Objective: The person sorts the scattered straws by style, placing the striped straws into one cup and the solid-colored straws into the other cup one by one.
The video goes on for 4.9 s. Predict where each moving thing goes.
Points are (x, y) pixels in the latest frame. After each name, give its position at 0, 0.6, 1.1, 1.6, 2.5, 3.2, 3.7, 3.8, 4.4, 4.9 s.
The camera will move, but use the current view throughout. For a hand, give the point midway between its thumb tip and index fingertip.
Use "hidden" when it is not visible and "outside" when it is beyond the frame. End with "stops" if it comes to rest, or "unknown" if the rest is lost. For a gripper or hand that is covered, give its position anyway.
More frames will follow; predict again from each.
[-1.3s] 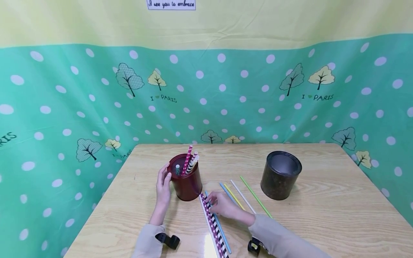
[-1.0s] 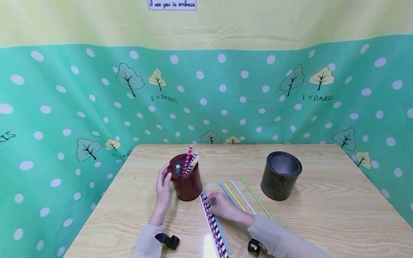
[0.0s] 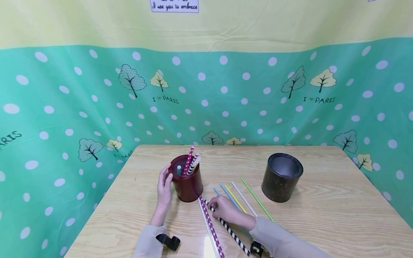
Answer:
black-and-white striped straw: (226, 226) (226, 226) (222, 222) (219, 215) (216, 203) (213, 187) (211, 172) (211, 168) (202, 159) (192, 166)
right hand: (209, 213) (210, 211) (210, 203) (211, 193) (213, 179) (218, 171) (218, 163) (217, 161) (208, 157) (202, 163)

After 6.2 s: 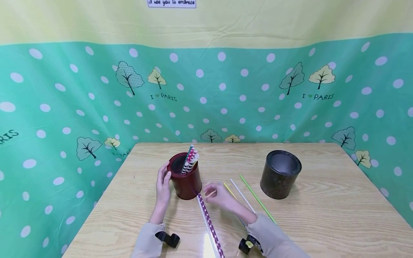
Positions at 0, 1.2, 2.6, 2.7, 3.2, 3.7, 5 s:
purple polka-dot straw: (210, 225) (210, 225) (217, 223) (216, 223) (216, 222) (215, 213) (210, 177)
right hand: (202, 198) (202, 212) (203, 214) (203, 214) (205, 211) (207, 197) (210, 166)

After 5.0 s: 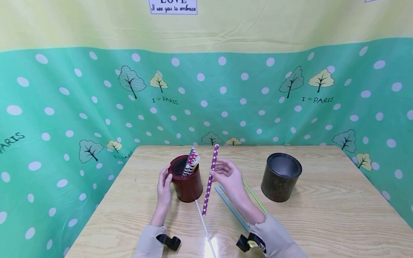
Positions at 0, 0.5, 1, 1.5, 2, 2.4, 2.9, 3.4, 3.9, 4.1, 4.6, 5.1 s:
purple polka-dot straw: (210, 179) (211, 161) (205, 147) (198, 152) (184, 161) stops
left hand: (166, 171) (166, 171) (166, 171) (166, 171) (166, 171) (166, 170) (165, 169) (170, 172) (194, 186) (205, 196) (210, 209) (208, 218)
right hand: (211, 167) (214, 155) (207, 145) (201, 148) (203, 155) (214, 162) (228, 167) (250, 169) (274, 171) (284, 171) (295, 175) (292, 175)

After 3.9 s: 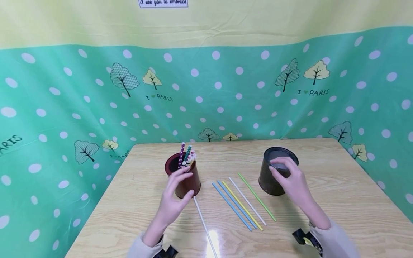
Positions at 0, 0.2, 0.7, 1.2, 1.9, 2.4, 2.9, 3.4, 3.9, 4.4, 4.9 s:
white straw: (205, 227) (205, 227) (205, 227) (205, 227) (205, 227) (205, 226) (207, 225) (212, 224) (219, 210) (226, 188) (233, 166)
left hand: (190, 185) (201, 194) (207, 206) (205, 215) (202, 223) (202, 225) (203, 226) (206, 223) (214, 210) (223, 192) (233, 173)
right hand: (270, 166) (280, 166) (291, 169) (289, 170) stops

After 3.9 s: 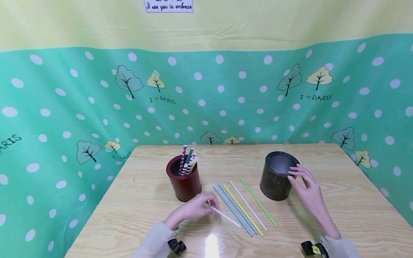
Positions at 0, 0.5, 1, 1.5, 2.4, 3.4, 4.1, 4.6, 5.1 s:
white straw: (220, 213) (227, 191) (235, 169) (243, 152) (264, 151) (272, 163) stops
left hand: (214, 213) (224, 195) (235, 176) (249, 159) (265, 155) (251, 176) (238, 206) (233, 211) (230, 212)

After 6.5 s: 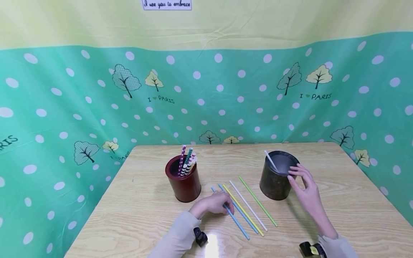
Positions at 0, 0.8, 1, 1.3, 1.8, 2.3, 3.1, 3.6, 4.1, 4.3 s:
blue straw: (230, 213) (234, 207) (235, 203) (238, 197) (241, 185) (247, 166) (260, 150) (267, 156) (273, 165) (273, 165)
left hand: (228, 216) (231, 209) (233, 206) (237, 199) (242, 186) (247, 169) (260, 152) (265, 157) (250, 168) (246, 179)

